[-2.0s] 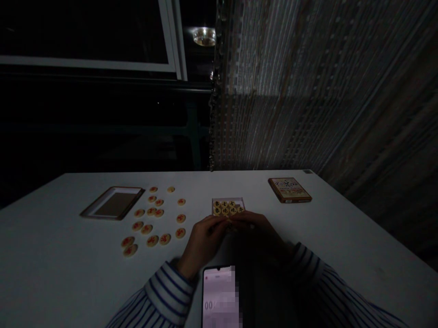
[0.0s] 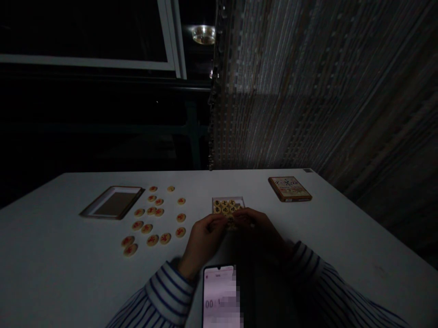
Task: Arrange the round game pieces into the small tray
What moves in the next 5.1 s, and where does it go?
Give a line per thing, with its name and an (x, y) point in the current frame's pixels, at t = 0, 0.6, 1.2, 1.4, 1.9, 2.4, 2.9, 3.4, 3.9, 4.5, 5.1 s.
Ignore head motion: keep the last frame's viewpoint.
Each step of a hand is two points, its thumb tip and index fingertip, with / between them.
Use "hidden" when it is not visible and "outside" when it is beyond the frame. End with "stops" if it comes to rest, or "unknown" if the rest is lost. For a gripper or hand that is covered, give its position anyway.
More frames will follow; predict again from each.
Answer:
round wooden chess piece with black character: (229, 217) (229, 218) (229, 217) (229, 217) (229, 217) (230, 218) (231, 217) (238, 211) (244, 196) (237, 194) (238, 199)
left hand: (227, 220)/(228, 219) (227, 222)/(230, 219) (226, 221)/(228, 220) (226, 220)/(228, 220) (228, 220)/(229, 218) (227, 220)/(228, 218) (228, 221)/(230, 219) (216, 217)/(218, 212) stops
right hand: (236, 221)/(233, 217) (236, 224)/(231, 219) (237, 222)/(232, 216) (237, 222)/(232, 216) (237, 222)/(233, 217) (235, 230)/(230, 217) (236, 230)/(230, 217) (242, 219)/(238, 207) (249, 201)/(247, 192) (240, 196)/(238, 192) (240, 200)/(239, 197)

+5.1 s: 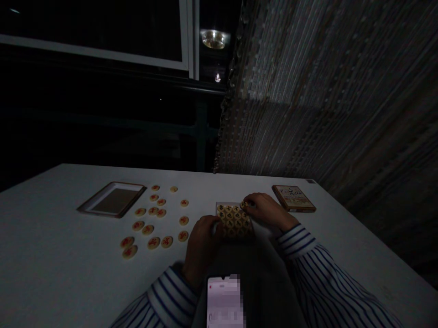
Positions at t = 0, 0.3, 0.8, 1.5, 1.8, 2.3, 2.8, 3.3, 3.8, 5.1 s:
left hand: (219, 224)/(222, 220) (219, 224)/(221, 220) (218, 225)/(222, 221) (218, 226)/(222, 222) (218, 226)/(221, 221) (219, 226)/(221, 223) (219, 227)/(222, 223) (219, 227)/(222, 222) (220, 227)/(222, 221) (220, 241)/(225, 222)
right hand: (245, 207)/(244, 203) (245, 209)/(244, 205) (245, 209)/(244, 205) (248, 209)/(246, 204) (247, 209)/(245, 207) (244, 208)/(244, 208) (245, 208)/(243, 208) (246, 209)/(243, 207) (252, 209)/(249, 202) (256, 244)/(251, 219)

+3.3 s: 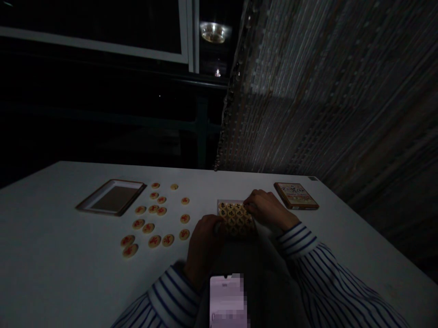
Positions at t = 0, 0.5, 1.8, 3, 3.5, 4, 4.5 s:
left hand: (221, 225)/(224, 220) (222, 225)/(224, 219) (222, 239)/(227, 220) (222, 239)/(223, 221) (187, 220)/(188, 215) (184, 232)/(183, 225) (186, 238)/(184, 232)
right hand: (248, 207)/(245, 204) (255, 207)/(252, 200) (258, 242)/(253, 217) (255, 240)/(251, 217) (249, 215)/(243, 206) (211, 223)/(206, 216) (210, 228)/(206, 219)

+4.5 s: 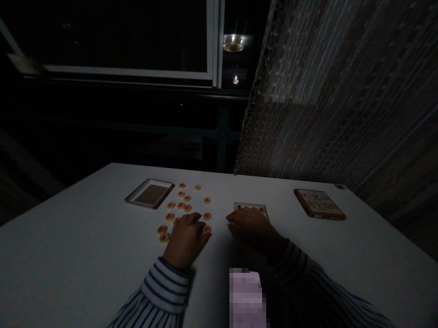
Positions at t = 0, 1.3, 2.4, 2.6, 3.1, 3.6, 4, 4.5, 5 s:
round wooden chess piece with red character: (207, 230) (234, 216) (250, 220) (251, 221) (252, 217) stops
left hand: (209, 233)/(207, 228) (235, 222)/(235, 213) (252, 226)/(251, 216) (252, 226)/(251, 216) (252, 225)/(248, 214) (254, 221)/(249, 215) (253, 219)/(248, 213) (250, 218)/(248, 211) (250, 218)/(248, 212)
right hand: (231, 226)/(227, 219) (255, 216)/(249, 213) (256, 218)/(251, 218) (256, 218)/(251, 218) (257, 215)/(251, 215) (257, 215)/(251, 214) (258, 216)/(250, 212) (257, 216)/(249, 213) (257, 216)/(250, 216)

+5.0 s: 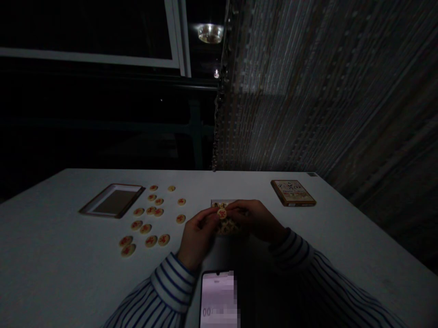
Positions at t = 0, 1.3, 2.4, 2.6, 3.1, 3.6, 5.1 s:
round wooden chess piece with red character: (222, 213) (221, 220) (222, 215) (225, 215) (236, 214) (243, 221) (243, 228)
left hand: (221, 216)/(221, 209) (226, 219)/(223, 215) (219, 214)/(222, 210) (217, 212)/(219, 210) (210, 213)/(212, 211) (211, 216)/(212, 213) (212, 217)/(213, 214)
right hand: (228, 213)/(223, 213) (226, 219)/(222, 219) (224, 221)/(219, 214) (227, 222)/(224, 213) (239, 217)/(236, 209) (247, 225)/(243, 221) (245, 231)/(241, 228)

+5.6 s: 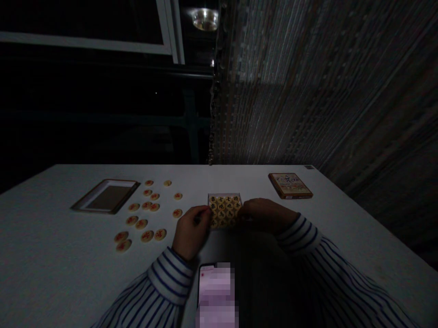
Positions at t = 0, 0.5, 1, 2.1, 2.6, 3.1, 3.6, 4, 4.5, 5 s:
left hand: (209, 212)/(211, 209) (209, 212)/(211, 209) (209, 211)/(211, 209) (204, 207)/(205, 205) (171, 206)/(172, 203) (143, 212)/(146, 210) (151, 220)/(153, 213) (162, 234)/(162, 224) stops
right hand: (242, 225)/(237, 220) (242, 225)/(239, 220) (242, 224)/(240, 219) (246, 193)/(239, 188) (243, 189)/(236, 182) (209, 193)/(203, 186) (180, 195)/(173, 191) (175, 212)/(171, 209) (178, 220)/(173, 216) (178, 221)/(173, 217)

